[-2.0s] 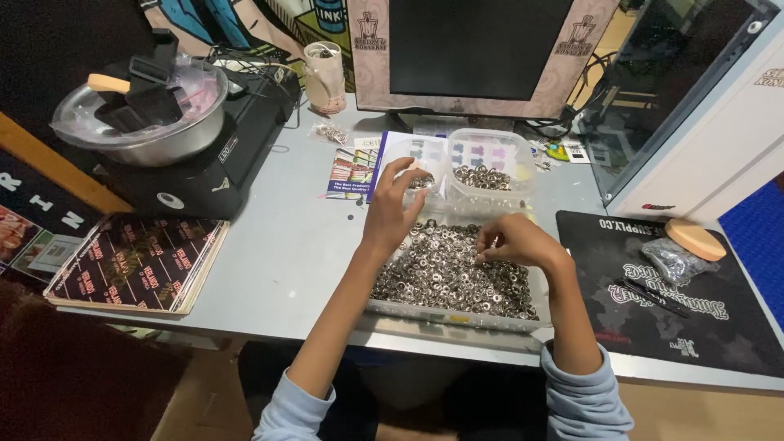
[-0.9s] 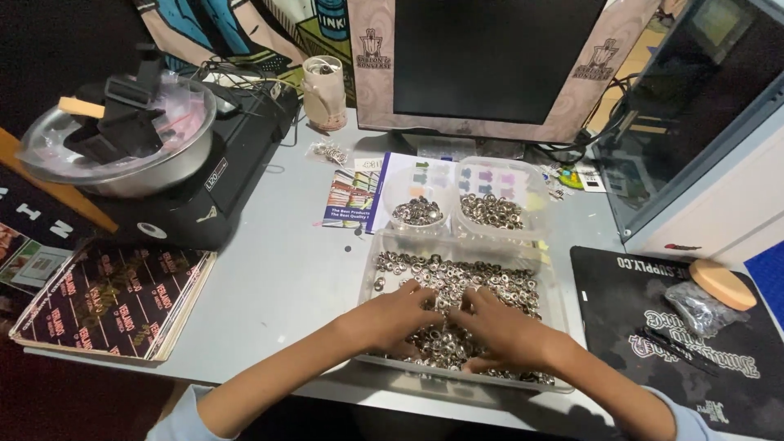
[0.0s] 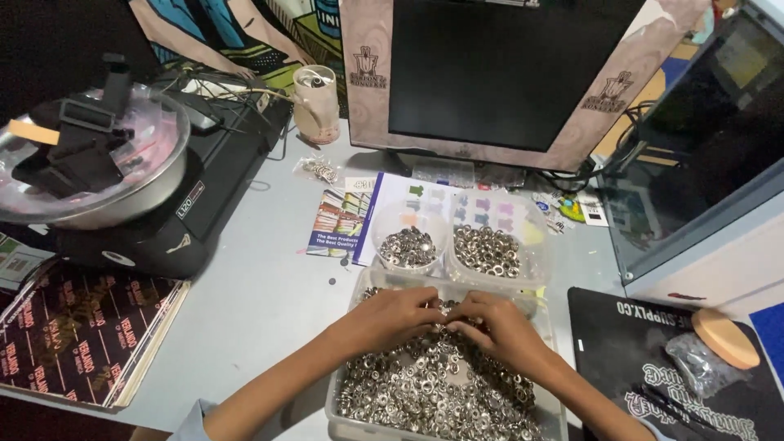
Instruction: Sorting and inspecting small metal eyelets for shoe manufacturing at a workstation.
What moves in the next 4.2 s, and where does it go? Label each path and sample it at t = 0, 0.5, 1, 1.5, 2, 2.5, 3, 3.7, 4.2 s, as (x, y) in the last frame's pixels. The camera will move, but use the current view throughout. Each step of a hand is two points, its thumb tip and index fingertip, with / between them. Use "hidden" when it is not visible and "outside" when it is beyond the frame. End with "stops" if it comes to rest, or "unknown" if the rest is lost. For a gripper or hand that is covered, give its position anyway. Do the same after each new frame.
left hand: (426, 328)/(433, 321) (439, 316)/(445, 306) (446, 309)/(449, 296) (440, 297)/(448, 287) (426, 265)/(434, 253) (449, 312)/(450, 305) (438, 291)/(439, 285) (443, 290)/(448, 268) (442, 295)/(442, 288)
right hand: (455, 329)/(451, 323) (460, 302)/(452, 301) (458, 309)/(452, 296) (464, 300)/(456, 295) (466, 303)/(461, 293) (460, 311)/(456, 309) (465, 332)/(444, 329) (465, 305)/(456, 292) (468, 301)/(459, 294)

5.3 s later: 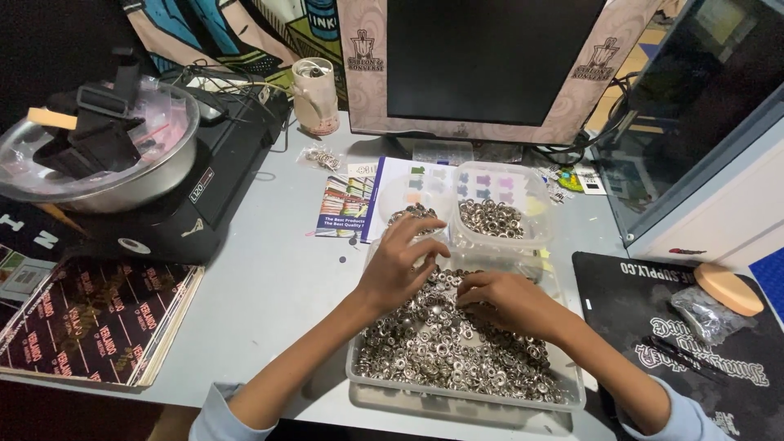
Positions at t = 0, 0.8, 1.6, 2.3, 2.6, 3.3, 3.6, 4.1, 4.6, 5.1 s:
small silver metal eyelet: hidden hidden hidden hidden hidden hidden hidden (453, 284) (444, 271) (456, 254)
left hand: (436, 258)/(446, 256) (452, 296)/(456, 288) (421, 235)/(419, 213) (425, 238)/(422, 215) (434, 250)/(437, 233) (436, 260)/(441, 256) (442, 267)/(444, 260) (448, 297)/(447, 286) (439, 272)/(449, 264) (442, 273)/(451, 257)
right hand: (474, 310)/(458, 306) (470, 291)/(470, 285) (496, 372)/(494, 350) (422, 349)/(413, 329) (433, 300)/(428, 298) (451, 282)/(436, 260) (457, 280)/(440, 253) (454, 279)/(445, 249) (447, 283)/(442, 263) (462, 261)/(454, 250)

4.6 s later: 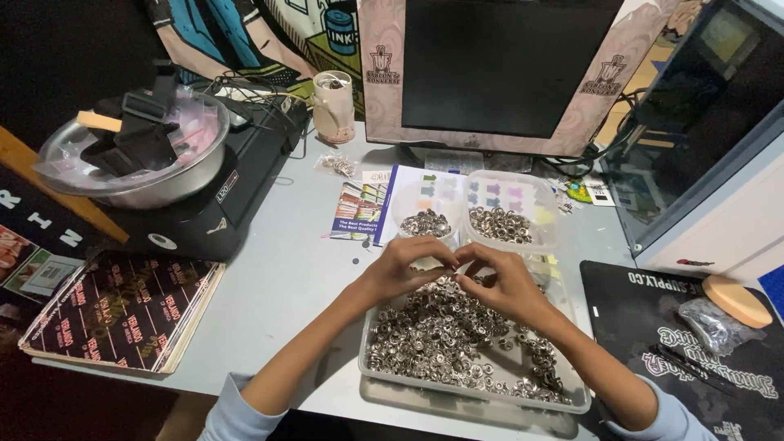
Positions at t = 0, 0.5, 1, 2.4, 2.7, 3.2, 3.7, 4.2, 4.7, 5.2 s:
small silver metal eyelet: (454, 272) (466, 256) hidden hidden hidden hidden hidden hidden hidden hidden
left hand: (450, 272)/(459, 265) (452, 273)/(462, 258) (430, 310)/(440, 309) (447, 292)/(454, 287) (431, 243)/(446, 230) (450, 268)/(458, 250) (447, 269)/(450, 260) (422, 237)/(433, 224) (428, 239)/(436, 222) (456, 283)/(458, 259)
right hand: (457, 283)/(452, 264) (472, 263)/(464, 252) (492, 248)/(484, 234) (468, 298)/(452, 277) (469, 300)/(455, 284) (464, 284)/(461, 273) (466, 274)/(463, 267) (476, 296)/(469, 292) (476, 294)/(471, 289) (458, 280)/(453, 272)

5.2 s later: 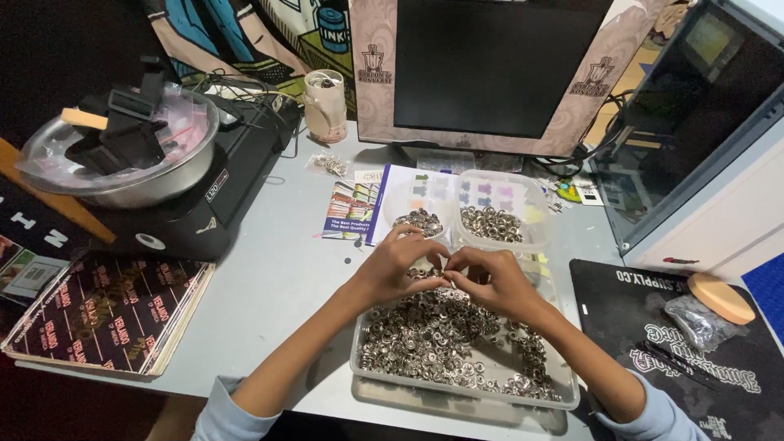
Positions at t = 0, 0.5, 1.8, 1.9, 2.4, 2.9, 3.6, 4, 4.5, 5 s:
small round clear plastic cup of eyelets: (418, 216) (418, 216) (418, 216) (418, 216) (418, 216) (418, 216) (418, 216) (418, 216) (416, 216) (368, 202)
small silver metal eyelet: hidden hidden hidden hidden hidden (449, 251) (440, 252) (446, 243) (498, 214) hidden
left hand: (448, 282)/(450, 259) (430, 253)/(439, 244) (425, 257)/(432, 251) (426, 258)/(434, 255) (435, 265)/(447, 250) (444, 266)/(450, 244) (434, 257)/(436, 251) (436, 256)/(440, 247) (415, 249)/(407, 232) (357, 182)/(346, 183)
right hand: (450, 279)/(445, 271) (453, 290)/(447, 285) (446, 325)/(436, 314) (451, 309)/(440, 298) (444, 266)/(440, 274) (455, 257)/(455, 251) (444, 254)/(450, 255) (453, 249)/(449, 239) (503, 221)/(503, 210) (508, 257)/(503, 244)

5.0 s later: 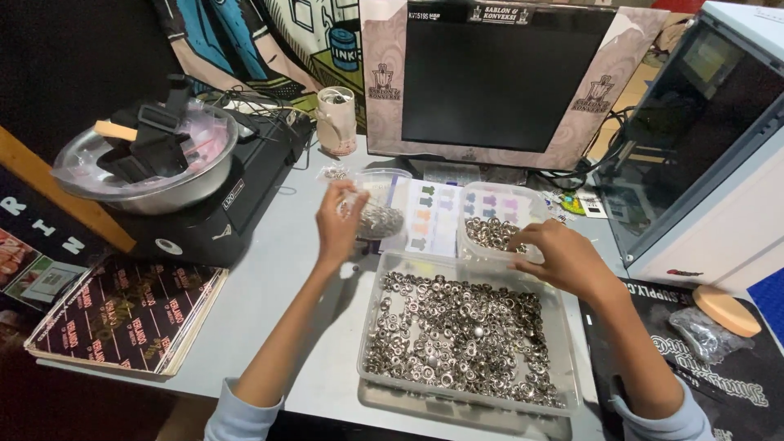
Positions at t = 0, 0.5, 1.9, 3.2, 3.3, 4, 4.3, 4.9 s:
small round clear plastic cup of eyelets: (377, 211) (384, 216) (419, 218) stops
left hand: (368, 191)/(357, 192) (380, 200)/(364, 202) (414, 227)/(408, 213) (443, 287)/(440, 282) (443, 284)/(445, 279) (434, 314)/(441, 303) (429, 314)/(436, 306) (426, 312)/(432, 302)
right hand: (513, 264)/(508, 252) (518, 241)/(512, 236) (484, 288)/(468, 271) (446, 299)/(446, 285) (447, 294)/(447, 279) (488, 245)/(482, 239) (474, 257)/(473, 247) (460, 311)/(447, 305)

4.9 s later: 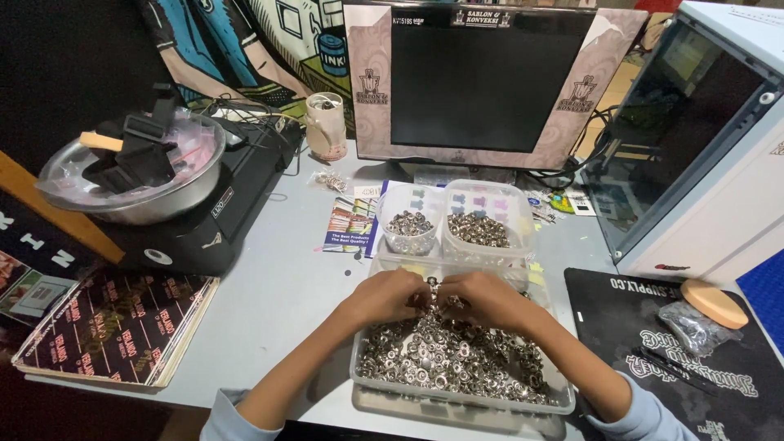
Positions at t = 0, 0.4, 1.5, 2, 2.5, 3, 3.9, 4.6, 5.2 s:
left hand: (417, 314)/(423, 304) (421, 312)/(423, 301) (429, 283)/(434, 275) (405, 247)/(412, 228) (419, 260)/(428, 250) (434, 275)/(442, 269) (426, 318)/(432, 304) (418, 312)/(421, 310) (426, 310)/(425, 304)
right hand: (450, 312)/(438, 307) (447, 285)/(436, 279) (446, 286)/(439, 273) (445, 299)/(432, 289) (450, 315)/(439, 299) (445, 292)/(430, 283) (456, 258)/(453, 255) (454, 304)/(474, 308) (441, 302)/(435, 302)

